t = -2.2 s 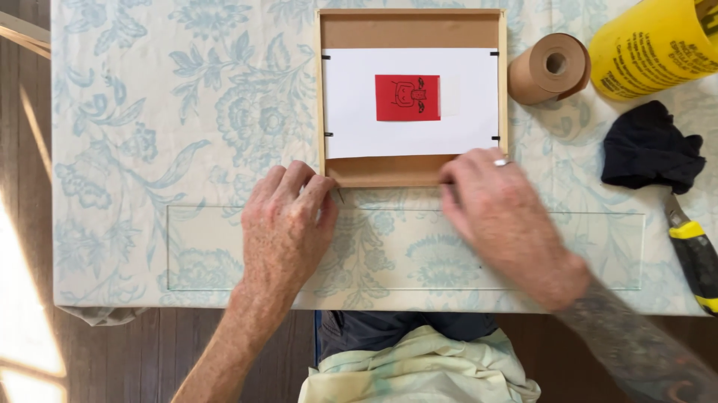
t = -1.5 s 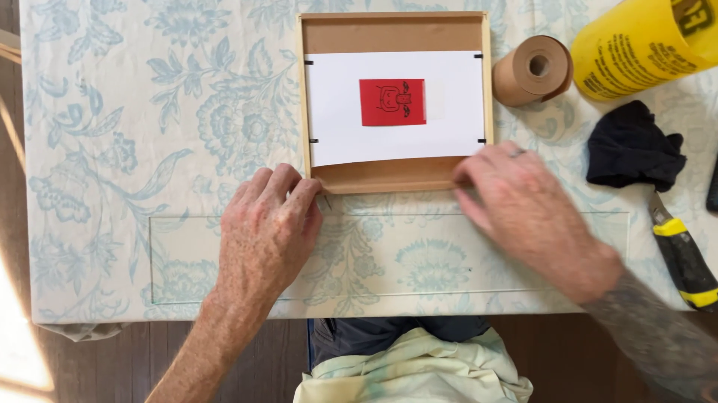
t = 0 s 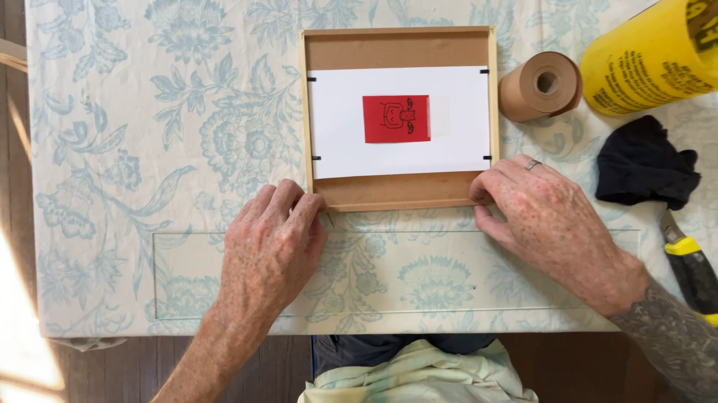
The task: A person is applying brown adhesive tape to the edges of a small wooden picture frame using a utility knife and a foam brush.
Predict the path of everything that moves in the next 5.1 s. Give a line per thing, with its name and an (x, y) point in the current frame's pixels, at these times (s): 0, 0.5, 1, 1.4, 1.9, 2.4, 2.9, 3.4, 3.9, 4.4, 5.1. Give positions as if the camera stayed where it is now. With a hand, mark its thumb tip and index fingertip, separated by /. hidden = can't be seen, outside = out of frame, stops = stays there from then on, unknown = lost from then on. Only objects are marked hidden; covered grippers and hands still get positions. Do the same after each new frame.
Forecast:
black cloth: (645, 165) (645, 165) (645, 165) (644, 158) (548, 166) (438, 148) (340, 149) (336, 147) (502, 150) (494, 157) (489, 183)
left hand: (305, 215)/(313, 209) (311, 208)/(307, 213) (314, 210)/(311, 215) (316, 210)/(320, 209) (365, 248)/(347, 209) (394, 259)/(353, 215) (395, 260)/(352, 217) (392, 257)/(352, 219) (390, 252)/(355, 217) stops
right hand: (484, 204)/(485, 200) (416, 209)/(414, 203) (355, 211)/(351, 203) (611, 175)/(641, 155) (561, 195)/(538, 174) (444, 195)/(409, 196) (350, 197)/(319, 191) (340, 198)/(320, 201) (529, 198)/(486, 195) (529, 192)/(491, 177) (510, 203)/(486, 185)

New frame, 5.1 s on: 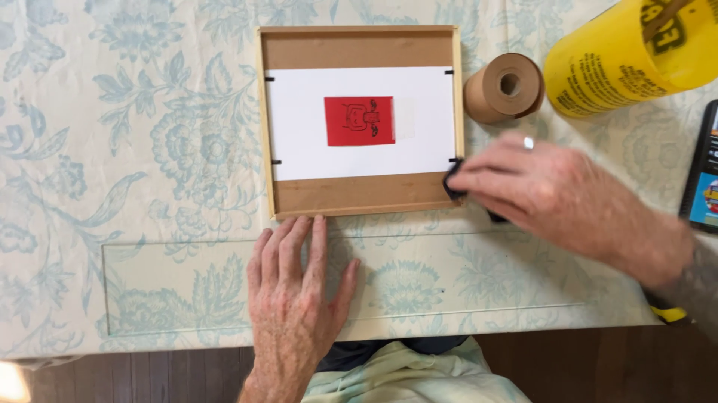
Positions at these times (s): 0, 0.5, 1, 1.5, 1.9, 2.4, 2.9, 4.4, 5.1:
black cloth: (462, 182) (444, 210) (276, 246) (279, 246) (423, 222) (424, 221) (437, 150) (341, 147) (322, 140)
left hand: (356, 258)/(321, 219) (277, 223)/(266, 157) (269, 219)/(262, 159) (266, 217)/(262, 160) (268, 216)/(265, 162) (266, 217)/(268, 163) (272, 221)/(268, 161) (266, 222)/(264, 161) (273, 223)/(271, 158)
right hand: (482, 203)/(457, 185) (458, 212)/(442, 201) (297, 230)/(288, 214) (297, 227)/(290, 216) (422, 220)/(413, 203) (412, 227)/(400, 201) (462, 199)/(431, 194) (353, 199)/(323, 200) (329, 212)/(328, 212)

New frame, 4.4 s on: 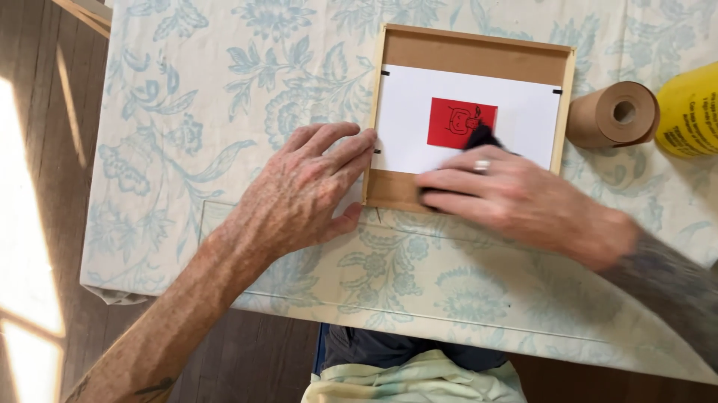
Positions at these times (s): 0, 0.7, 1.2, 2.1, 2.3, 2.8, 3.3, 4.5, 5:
small wooden picture frame with red card: (467, 123) (467, 123) (467, 123) (467, 123) (467, 123) (467, 123) (473, 126) (490, 112) (487, 114)
black cloth: (476, 146) (430, 136) (553, 158) (644, 189) (679, 202) stops
roll of brown paper tape: (614, 115) (614, 115) (614, 115) (614, 115) (614, 115) (632, 104) (656, 103) stops
left hand: (354, 206)/(370, 148) (360, 208)/(374, 146) (358, 205)/(375, 147) (366, 200)/(371, 139) (398, 212)/(393, 172) (473, 260)/(458, 219) (504, 263)/(468, 211) (387, 134)/(396, 113) (479, 118)/(468, 92)
right hand: (448, 199)/(419, 194) (424, 207)/(420, 207) (560, 212)/(542, 216) (656, 211)/(667, 156) (627, 198)/(671, 125) (616, 128)/(650, 38) (518, 71)/(529, 2) (557, 195)/(599, 129) (579, 238)/(631, 174)

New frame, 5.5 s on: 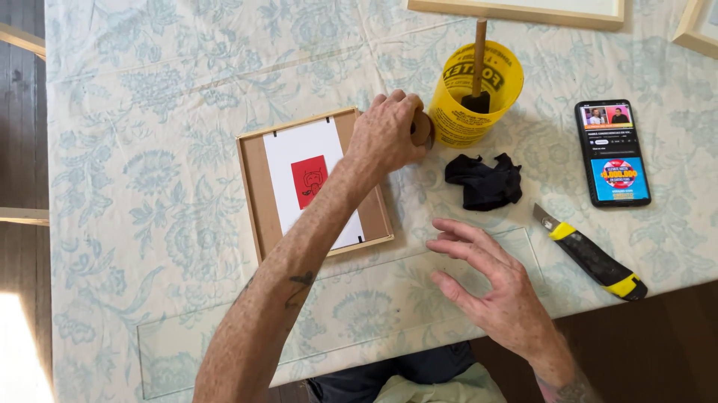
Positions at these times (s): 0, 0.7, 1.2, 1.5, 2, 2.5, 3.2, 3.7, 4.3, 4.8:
roll of brown paper tape: (416, 129) (346, 268) (299, 266) (298, 255) (314, 245) (311, 243) (307, 244) (312, 244) (323, 242) (329, 240)
left hand: (423, 152)/(415, 108) (300, 267)/(310, 253) (232, 262)/(257, 257) (233, 263)/(232, 247) (255, 274)/(249, 261) (253, 272)/(242, 260) (239, 264)/(235, 260) (241, 270)/(241, 261) (243, 276)/(250, 260) (249, 271)/(250, 263)
right hand: (434, 274)/(427, 247) (341, 292)/(346, 238) (298, 294)/(290, 240) (298, 280)/(285, 231) (317, 271)/(306, 228) (317, 266)/(311, 222) (319, 265)/(315, 222) (319, 265)/(312, 222) (325, 268)/(315, 226) (331, 266)/(320, 222)

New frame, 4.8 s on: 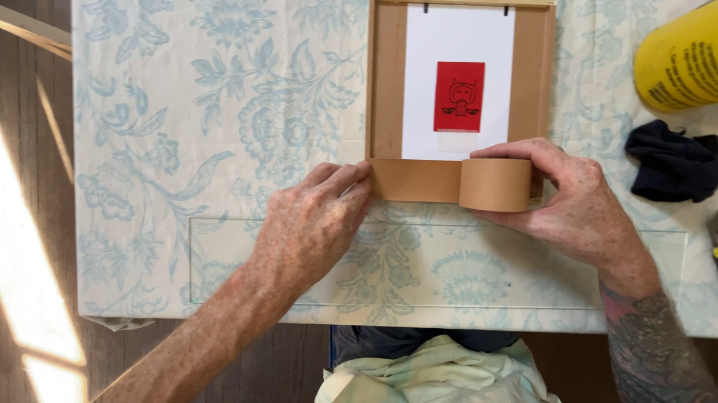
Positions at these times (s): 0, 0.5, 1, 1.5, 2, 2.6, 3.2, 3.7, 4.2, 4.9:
roll of brown paper tape: (495, 185) (601, 184) (605, 182) (598, 182) (584, 180) (585, 184) (617, 188) (654, 191) (666, 163) (666, 163)
left hand: (365, 191)/(367, 181) (369, 191)/(372, 186) (369, 188)/(372, 187) (371, 189)/(373, 186) (368, 187)/(369, 181) (379, 197)/(366, 188) (540, 187)/(525, 174) (581, 266)/(570, 247) (626, 270)/(619, 249) (663, 212)/(661, 185)
right hand: (481, 218)/(483, 156) (577, 216)/(580, 155) (580, 210)/(585, 155) (574, 212)/(578, 156) (564, 211)/(568, 159) (567, 212)/(570, 155) (614, 209)/(634, 163) (655, 194)/(659, 153) (685, 284)/(695, 244) (686, 199)/(676, 184)

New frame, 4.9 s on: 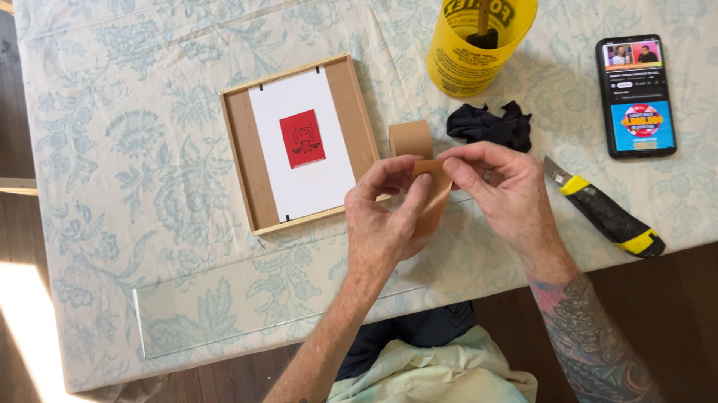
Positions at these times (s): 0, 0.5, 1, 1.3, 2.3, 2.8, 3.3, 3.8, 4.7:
left hand: (430, 178)/(420, 159) (424, 190)/(400, 148) (420, 165)/(408, 154) (424, 168)/(410, 153) (436, 184)/(438, 181) (433, 190)/(433, 184) (406, 184)/(410, 182) (401, 188)/(404, 188) (420, 189)/(422, 190)
right hand: (448, 163)/(445, 154) (446, 156)/(442, 150) (439, 166)/(450, 136) (444, 164)/(453, 144) (441, 180)/(441, 178) (448, 180)/(446, 186) (447, 185)/(447, 181) stops

